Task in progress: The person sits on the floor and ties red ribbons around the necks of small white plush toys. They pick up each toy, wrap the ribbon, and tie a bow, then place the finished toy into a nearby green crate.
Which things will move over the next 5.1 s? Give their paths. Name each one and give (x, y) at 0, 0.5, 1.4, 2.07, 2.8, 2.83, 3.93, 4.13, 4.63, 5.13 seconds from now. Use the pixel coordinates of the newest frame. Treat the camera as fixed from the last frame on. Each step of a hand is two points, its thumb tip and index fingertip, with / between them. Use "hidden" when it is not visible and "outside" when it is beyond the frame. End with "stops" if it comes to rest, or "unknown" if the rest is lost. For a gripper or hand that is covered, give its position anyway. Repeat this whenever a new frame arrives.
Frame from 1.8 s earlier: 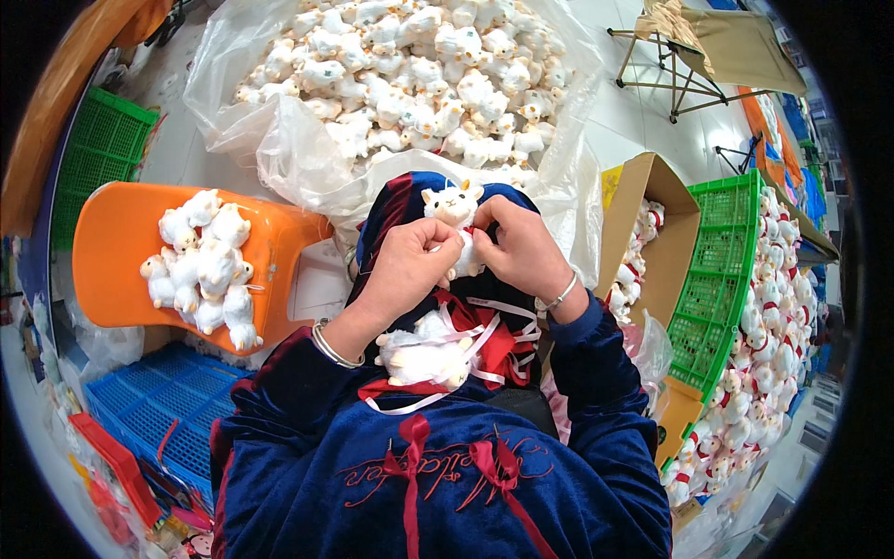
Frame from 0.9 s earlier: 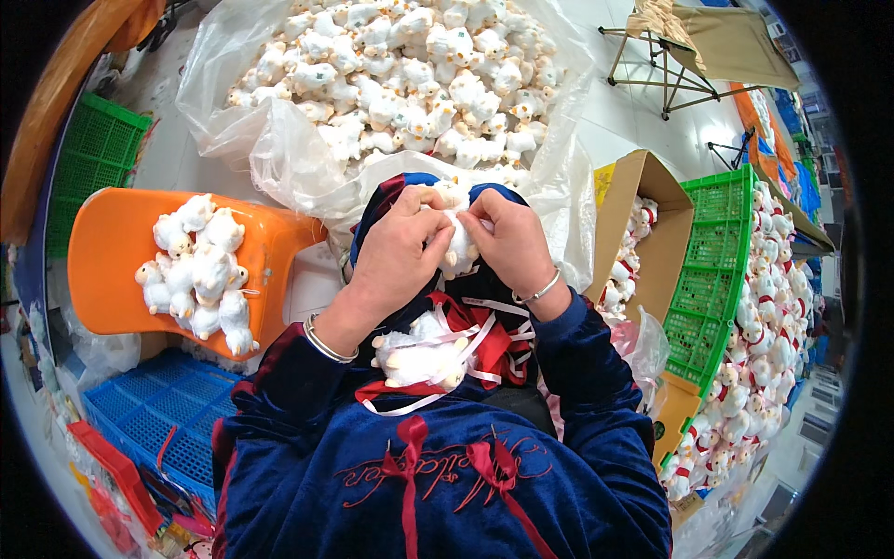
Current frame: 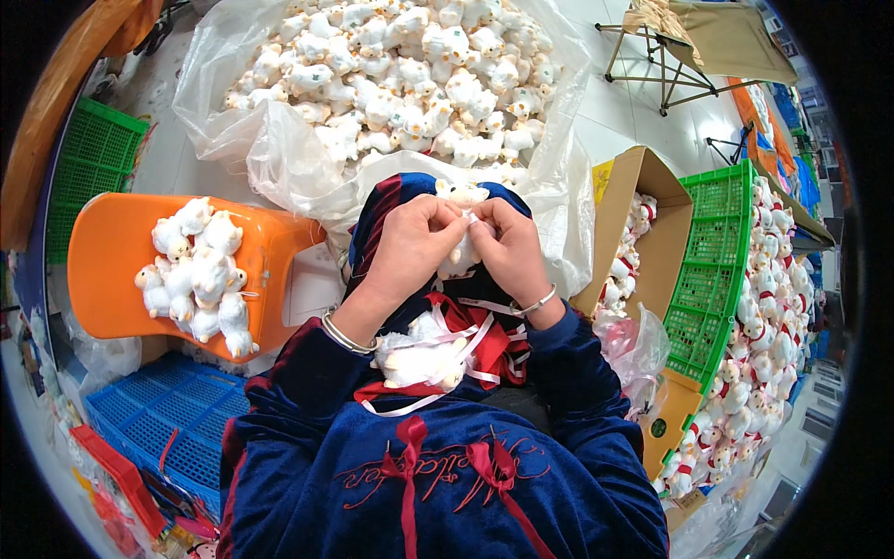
red cape with pink ribbon: (468, 217) (469, 215) (479, 211) (484, 221) (482, 217) (482, 217) (481, 213) (482, 212) (481, 214) (484, 226)
left hand: (465, 221)/(457, 226) (464, 222)/(461, 222) (473, 220)/(474, 209) (473, 217)/(469, 219) (472, 217)/(471, 217) (472, 217)/(471, 217) (475, 218)/(473, 218) (475, 218)/(474, 218) (476, 221)/(474, 221) (474, 230)/(478, 225)
right hand: (470, 225)/(471, 221) (473, 215)/(472, 222) (481, 212)/(484, 216) (505, 197)/(498, 210) (495, 227)/(496, 220) (493, 233)/(494, 226) (480, 218)/(482, 215) (481, 218)/(481, 214) (481, 211)/(485, 209) (481, 203)/(486, 204)

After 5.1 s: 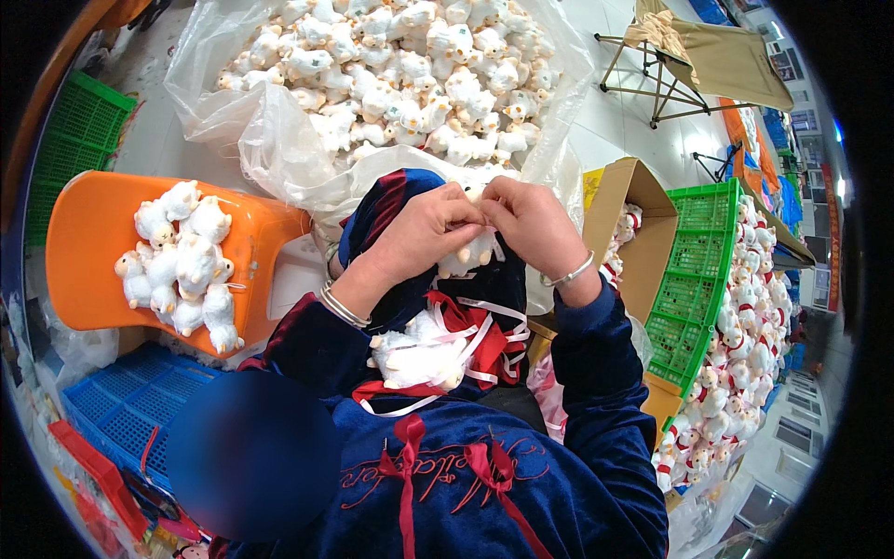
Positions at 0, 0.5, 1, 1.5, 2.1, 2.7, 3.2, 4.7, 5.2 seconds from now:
left hand: (478, 231)/(482, 226) (480, 223)/(475, 220) (474, 215)/(467, 218) (475, 214)/(466, 219) (474, 217)/(466, 218) (467, 225)/(464, 223) (471, 225)/(471, 218) (459, 227)/(455, 220) (455, 223)/(451, 218)
right hand: (487, 205)/(491, 206) (485, 207)/(489, 210) (482, 213)/(482, 211) (484, 222)/(486, 219) (483, 226)/(487, 218) (479, 229)/(485, 221) (480, 231)/(485, 222) (484, 227)/(485, 223) (492, 222)/(486, 223)

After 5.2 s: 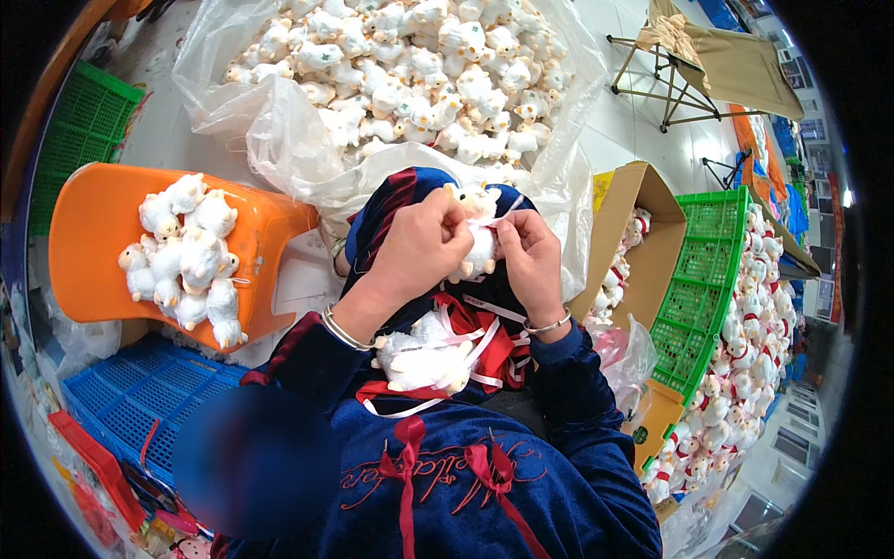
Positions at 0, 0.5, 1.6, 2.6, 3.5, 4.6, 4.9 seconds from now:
left hand: (464, 224)/(460, 218) (465, 215)/(437, 241) (454, 241)/(449, 238) (463, 229)/(457, 227) stops
right hand: (501, 224)/(495, 224) (488, 216)/(484, 225) (506, 225)/(496, 229) (505, 209)/(493, 219) (507, 210)/(497, 222) (498, 213)/(495, 221) (507, 205)/(498, 219)

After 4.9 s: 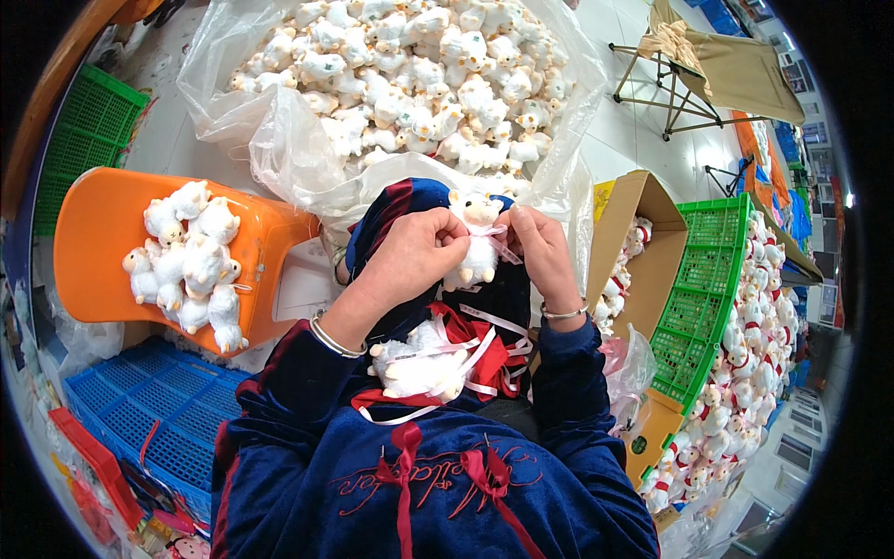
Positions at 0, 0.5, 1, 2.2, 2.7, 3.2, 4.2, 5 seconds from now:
red cape with pink ribbon: (485, 235) (482, 231) (483, 230) (473, 225) (465, 226) (458, 234) (483, 242) (480, 244)
left hand: (466, 241)/(458, 242) (466, 242)/(457, 242) (466, 240)/(458, 242) (461, 215)/(447, 227) (451, 218)/(441, 222) (448, 219)/(439, 233) (468, 237)/(460, 247) (471, 249)/(465, 250)
right hand: (503, 215)/(495, 229) (496, 233)/(491, 233) (501, 224)/(495, 224) (478, 227)/(476, 234) (472, 226)/(471, 233) (472, 229)/(474, 238) (519, 223)/(518, 230) (498, 232)/(497, 238)

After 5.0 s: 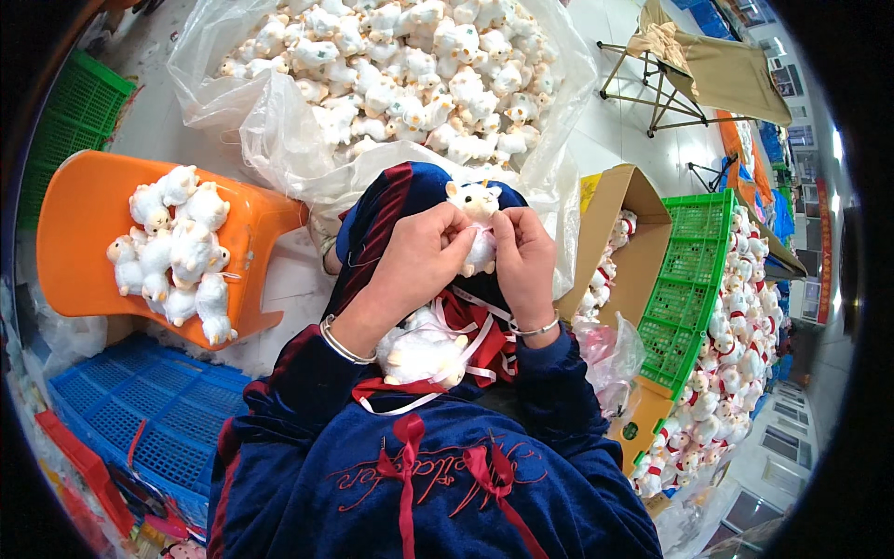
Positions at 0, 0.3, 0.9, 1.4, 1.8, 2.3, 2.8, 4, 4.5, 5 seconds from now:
white plush toy: (476, 225) (471, 227) (463, 227) stops
red cape with pink ribbon: (479, 229) (472, 233) (463, 232) (460, 233) (459, 230) (458, 229) (453, 231) (458, 233) stops
left hand: (471, 233)/(464, 235) (459, 232)/(454, 239) (457, 242)/(447, 243) (456, 239)/(454, 251) (454, 238)/(453, 246) (453, 242)/(456, 245) (454, 239)/(450, 249) (447, 228)/(449, 250) (439, 220)/(442, 245) (450, 239)/(436, 234)
right hand: (496, 217)/(494, 224) (496, 220)/(487, 230) (486, 221)/(478, 230) (480, 226)/(473, 228) (476, 228)/(468, 225) (477, 224)/(470, 223) (471, 221)/(468, 226) (476, 220)/(473, 238) (487, 213)/(476, 230) (453, 257)/(467, 220)

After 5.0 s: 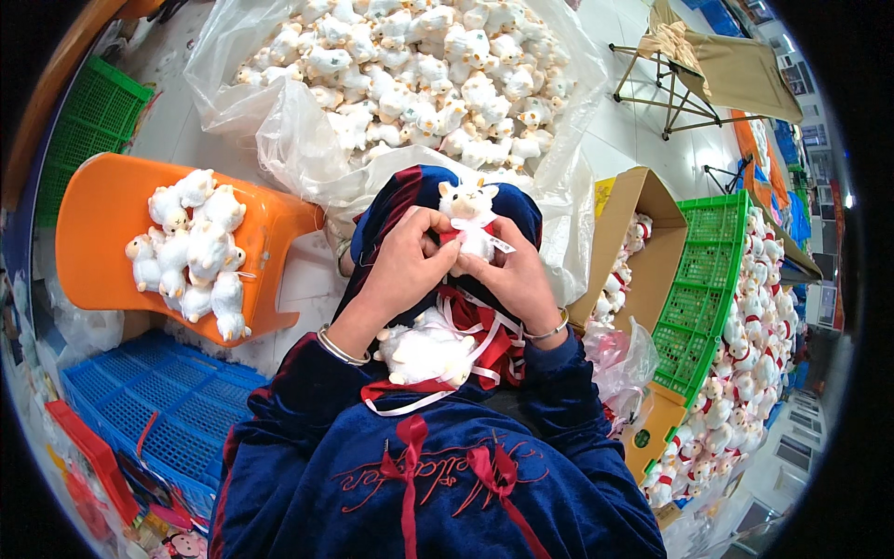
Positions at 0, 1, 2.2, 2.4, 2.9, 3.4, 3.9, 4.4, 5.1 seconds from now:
red cape with pink ribbon: hidden hidden (479, 322) (479, 322) (503, 315) (512, 289) (516, 272) (421, 258) (387, 268)
left hand: (458, 239)/(445, 235) (452, 226)/(451, 230) (440, 236)/(442, 233) (437, 252)/(437, 256) (481, 309)/(490, 276) (482, 300)/(483, 299) (447, 291)/(439, 292) (370, 230)/(383, 252) (358, 247)/(364, 236)
right hand: (461, 257)/(476, 222) (472, 241)/(476, 222) (560, 299)/(559, 290) (511, 328)/(517, 318) (541, 268)/(522, 277) (579, 228)/(555, 231) (600, 223)/(589, 216) (474, 291)/(469, 284) (450, 364)/(437, 324)

